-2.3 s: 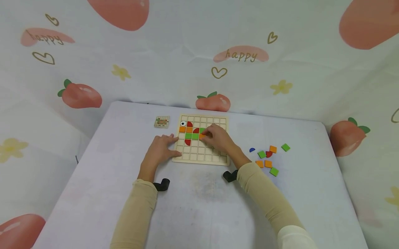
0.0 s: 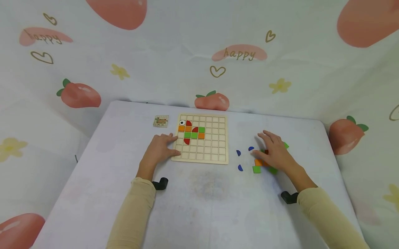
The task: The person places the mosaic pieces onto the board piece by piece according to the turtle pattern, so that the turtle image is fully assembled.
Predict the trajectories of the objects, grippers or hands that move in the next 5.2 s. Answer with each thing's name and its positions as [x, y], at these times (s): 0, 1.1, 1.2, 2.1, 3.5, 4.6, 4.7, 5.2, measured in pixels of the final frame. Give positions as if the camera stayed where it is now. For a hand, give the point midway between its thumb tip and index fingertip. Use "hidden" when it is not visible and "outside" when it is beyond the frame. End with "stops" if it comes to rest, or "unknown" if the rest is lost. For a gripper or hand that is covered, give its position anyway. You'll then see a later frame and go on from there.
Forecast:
green square tile: hidden [261, 149] [259, 148] [238, 135] [209, 129] stops
right hand: [255, 144] [259, 150] [258, 149] [237, 136] [207, 130] [208, 129] [208, 130] [223, 134]

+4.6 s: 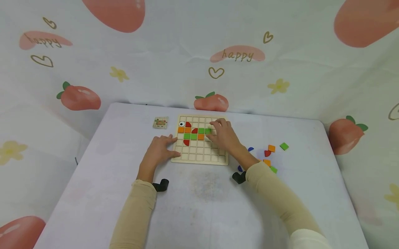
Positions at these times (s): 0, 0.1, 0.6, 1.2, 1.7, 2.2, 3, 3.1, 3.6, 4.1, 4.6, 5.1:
red quarter-circle tile: [267, 153] [267, 153] [267, 153] [267, 153] [267, 153] [269, 152] [262, 145] [261, 144] [246, 136] [227, 132] [218, 130] [215, 131]
right hand: [207, 130] [207, 131] [222, 134] [248, 141] [260, 150] [266, 155] [257, 147] [254, 145] [243, 138] [228, 131] [218, 128] [215, 132]

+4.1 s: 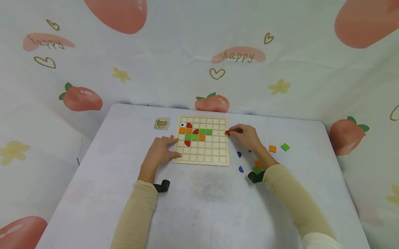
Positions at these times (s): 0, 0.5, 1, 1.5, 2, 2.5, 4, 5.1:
red quarter-circle tile: [228, 133] [219, 130] [216, 131] stops
blue semicircle tile: [250, 151] [250, 151] [250, 151] [250, 151] hidden hidden [252, 149] [226, 139]
right hand: [229, 132] [219, 129] [216, 132] [215, 134] [220, 128] [232, 133] [252, 151] [227, 141]

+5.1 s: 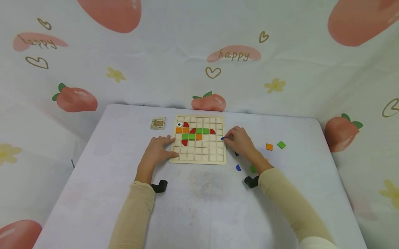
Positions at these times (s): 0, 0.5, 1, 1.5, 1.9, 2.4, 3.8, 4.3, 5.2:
orange square tile: [269, 147] [269, 147] [269, 147] [269, 147] hidden hidden [253, 141] [230, 136] [213, 137]
right hand: [224, 140] [220, 139] [220, 136] [228, 133] [239, 136] [258, 141] [254, 143] [229, 138] [213, 138]

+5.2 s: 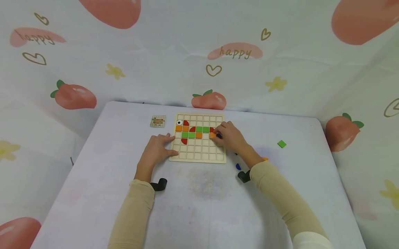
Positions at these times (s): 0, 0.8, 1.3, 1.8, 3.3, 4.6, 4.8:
green square tile: [282, 144] [282, 144] [282, 144] [282, 144] [282, 144] [256, 140] [250, 137]
right hand: [212, 137] [211, 137] [218, 130] [234, 132] [282, 143] [256, 141] [249, 139]

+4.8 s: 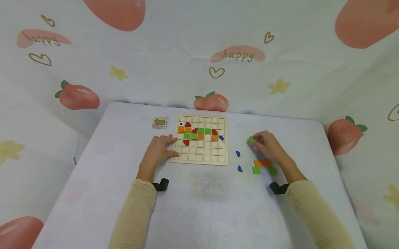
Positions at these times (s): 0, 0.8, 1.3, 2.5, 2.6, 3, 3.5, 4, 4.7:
green square tile: [252, 139] [220, 133] [209, 136] stops
right hand: [251, 141] [217, 135] [207, 138] [214, 134] [217, 135] [229, 141] [237, 151] stops

